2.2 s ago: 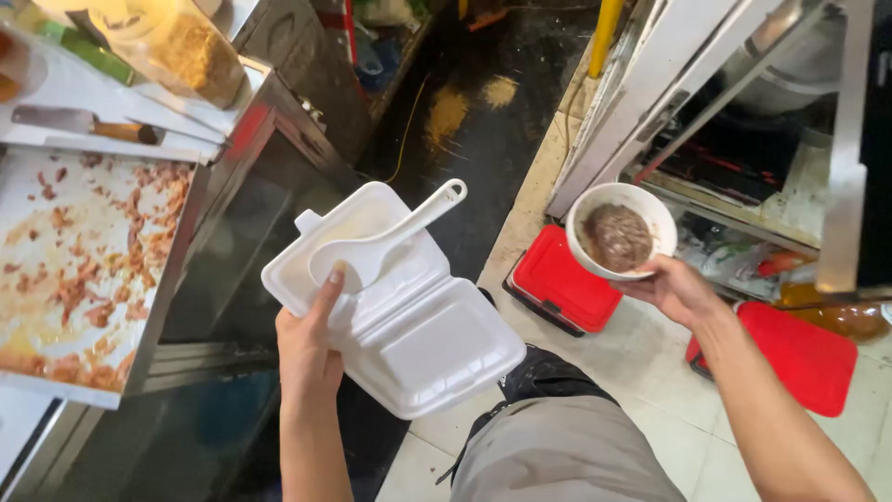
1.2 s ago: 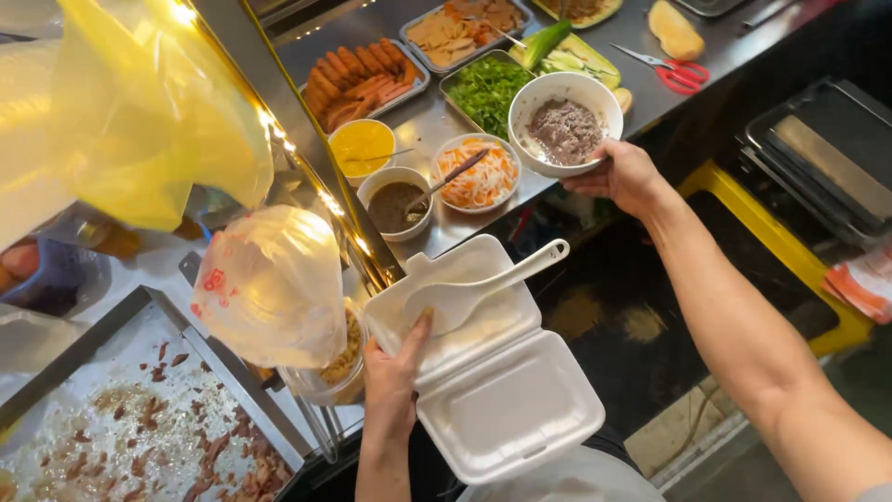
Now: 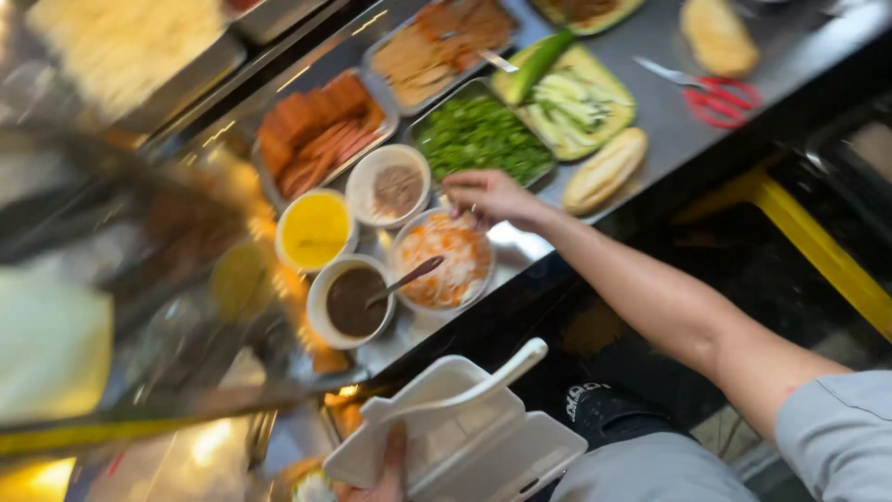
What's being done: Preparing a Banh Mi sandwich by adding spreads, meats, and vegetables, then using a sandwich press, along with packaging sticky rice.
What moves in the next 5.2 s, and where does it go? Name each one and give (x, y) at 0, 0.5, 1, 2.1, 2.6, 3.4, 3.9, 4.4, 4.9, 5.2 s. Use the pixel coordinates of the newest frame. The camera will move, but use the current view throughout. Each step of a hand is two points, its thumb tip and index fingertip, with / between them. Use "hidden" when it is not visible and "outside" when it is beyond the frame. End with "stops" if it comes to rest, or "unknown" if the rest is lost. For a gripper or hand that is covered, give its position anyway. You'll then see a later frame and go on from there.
white foam clamshell box: (453, 439) (831, 292) (765, 223) (590, 372) outside outside outside outside outside outside
white plastic rice paddle: (460, 396) (808, 310) (757, 277) (596, 326) outside outside outside outside outside outside
left hand: (389, 426)/(368, 405) (787, 284)/(784, 267) (791, 246)/(786, 244) (549, 335)/(535, 319) outside outside outside outside outside outside
right hand: (454, 192)/(445, 184) (779, 291)/(767, 286) (784, 256)/(776, 253) (598, 272)/(582, 270) outside outside outside outside outside outside

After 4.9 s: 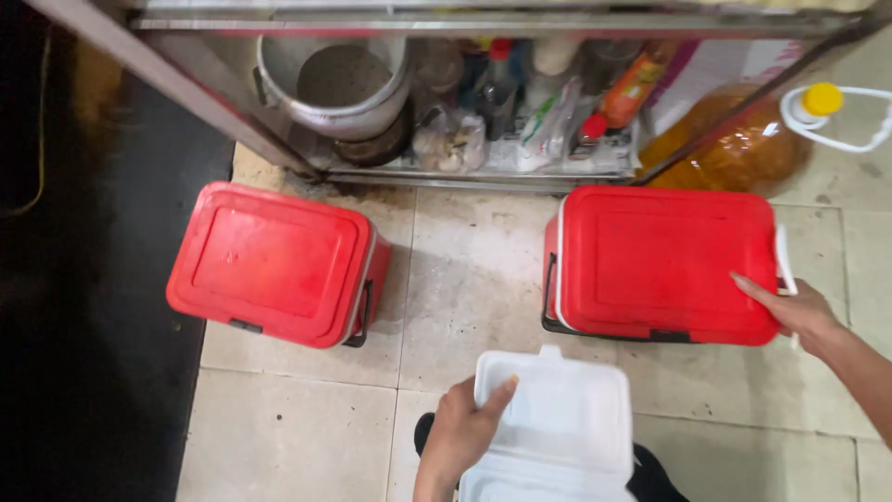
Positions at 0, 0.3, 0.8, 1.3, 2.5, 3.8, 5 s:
white foam clamshell box: (549, 443) (539, 413) (297, 256) (292, 140) (317, 77) stops
white plastic rice paddle: (786, 272) (814, 294) (710, 210) (396, 139) (625, 14) (581, 21) (762, 179)
red cooler lid: (668, 265) (687, 278) (579, 195) (305, 82) (339, 65) stops
clear plastic rice liner: hidden hidden hidden (626, 184) (563, 93) (548, 121) (544, 176)
left hand: (513, 394)/(501, 399) (494, 339)/(488, 342) (234, 253)/(254, 246) (224, 188)/(237, 188) (509, 97)/(506, 104) (550, 177)/(548, 163) (548, 169)/(531, 134)
right hand: (742, 291)/(758, 292) (758, 291)/(749, 285) (678, 214)/(668, 211) (385, 154)/(381, 163) (614, 51)/(608, 60) (606, 43)/(597, 17) (740, 201)/(738, 195)

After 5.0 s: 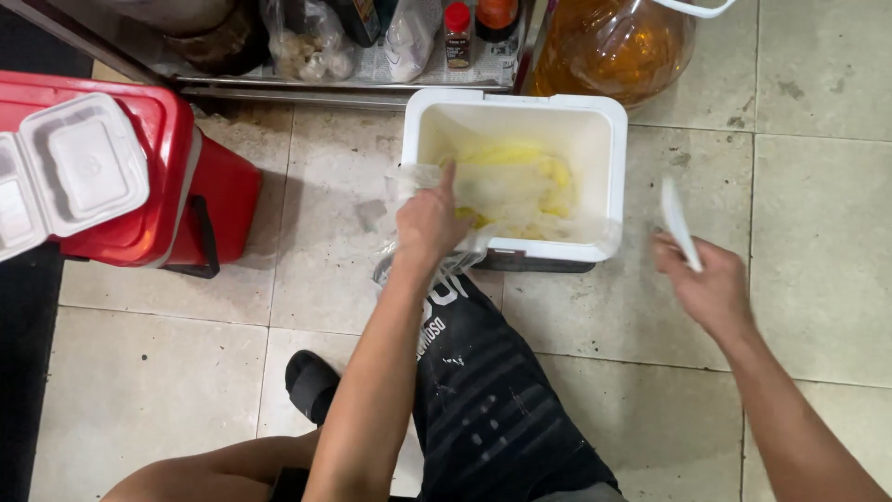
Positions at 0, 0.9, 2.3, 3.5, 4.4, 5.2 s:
white foam clamshell box: (49, 174) (49, 174) (49, 174) (152, 251) (510, 278) (563, 275)
white plastic rice paddle: (679, 226) (586, 69) (573, 172) (524, 207) (619, 192) (540, 231)
clear plastic rice liner: (453, 216) (436, 170) (568, 282) stops
left hand: (457, 207)/(438, 167) (391, 61)/(377, 50) (259, 242)/(272, 245) (89, 286)/(104, 284) (453, 212)/(462, 204) (468, 235)/(503, 214)
right hand: (656, 251)/(656, 240) (570, 98)/(600, 70) (583, 187)/(578, 182) (539, 210)/(533, 210) (637, 198)/(620, 210) (589, 252)/(562, 222)

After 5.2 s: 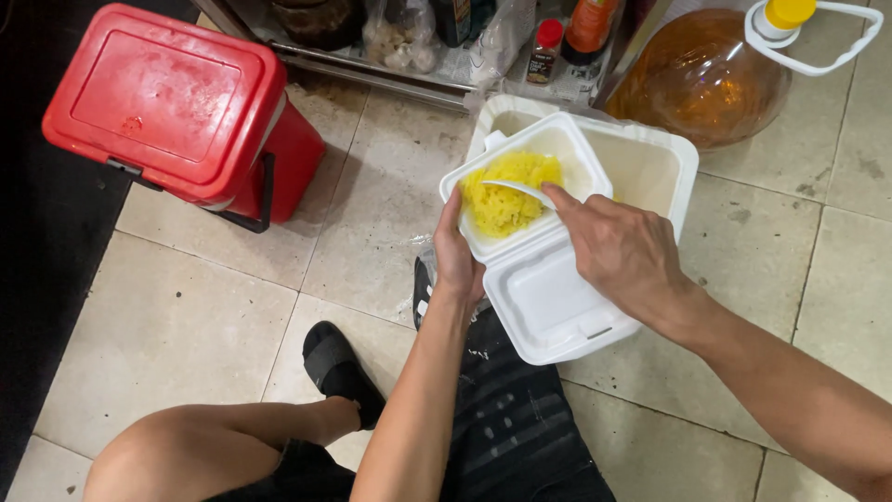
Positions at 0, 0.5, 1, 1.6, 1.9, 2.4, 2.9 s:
white foam clamshell box: (544, 240) (436, 266) (399, 270) (401, 273) (404, 272) (514, 238) (538, 248)
white plastic rice paddle: (527, 191) (552, 146) (517, 197) (508, 200) (513, 195) (536, 160) (531, 197)
left hand: (456, 191)/(496, 174) (350, 227)/(387, 208) (307, 243)/(339, 218) (310, 245)/(344, 221) (319, 238)/(355, 218) (421, 202)/(456, 178) (438, 224)/(473, 190)
right hand: (573, 219)/(550, 185) (569, 175)/(561, 156) (527, 202)/(528, 206) (519, 204)/(512, 196) (532, 199)/(527, 207) (563, 191)/(545, 168) (587, 237)/(561, 187)

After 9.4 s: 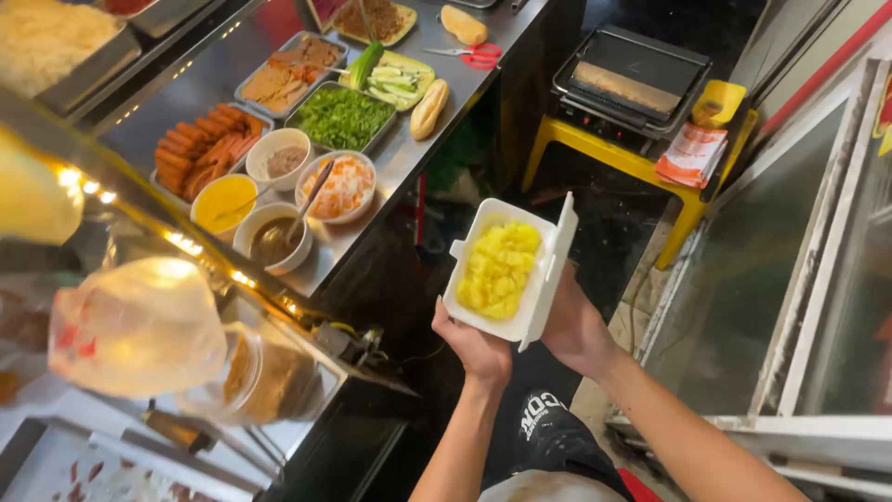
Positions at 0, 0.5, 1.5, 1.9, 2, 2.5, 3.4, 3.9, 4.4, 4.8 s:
white foam clamshell box: (513, 272) (502, 118) (401, 33) (389, 29) (391, 41) stops
slit baguette roll: (429, 107) (429, 107) (415, 82) (416, 86) (409, 88) (359, 113) (268, 184) (248, 223) stops
small metal butter spoon: (237, 206) (237, 206) (237, 206) (237, 206) (237, 206) (237, 206) (237, 206) (237, 206) (205, 177) (226, 192)
left hand: (433, 298)/(469, 261) (467, 120)/(482, 118) (422, 57)/(394, 59) (432, 53)/(397, 65) (419, 53)/(395, 72) (372, 94)/(339, 89) (286, 149)/(259, 157) (272, 184)/(222, 196) (268, 192)/(223, 209) (267, 192)/(221, 210)
right hand: (570, 276)/(530, 259) (507, 91)/(508, 87) (397, 7)/(400, 4) (390, 16)/outside (391, 14)/outside (369, 87)/(329, 68) (282, 145)/(229, 130) (242, 176)/(216, 174) (196, 150)/(193, 156) (215, 157)/(217, 169)

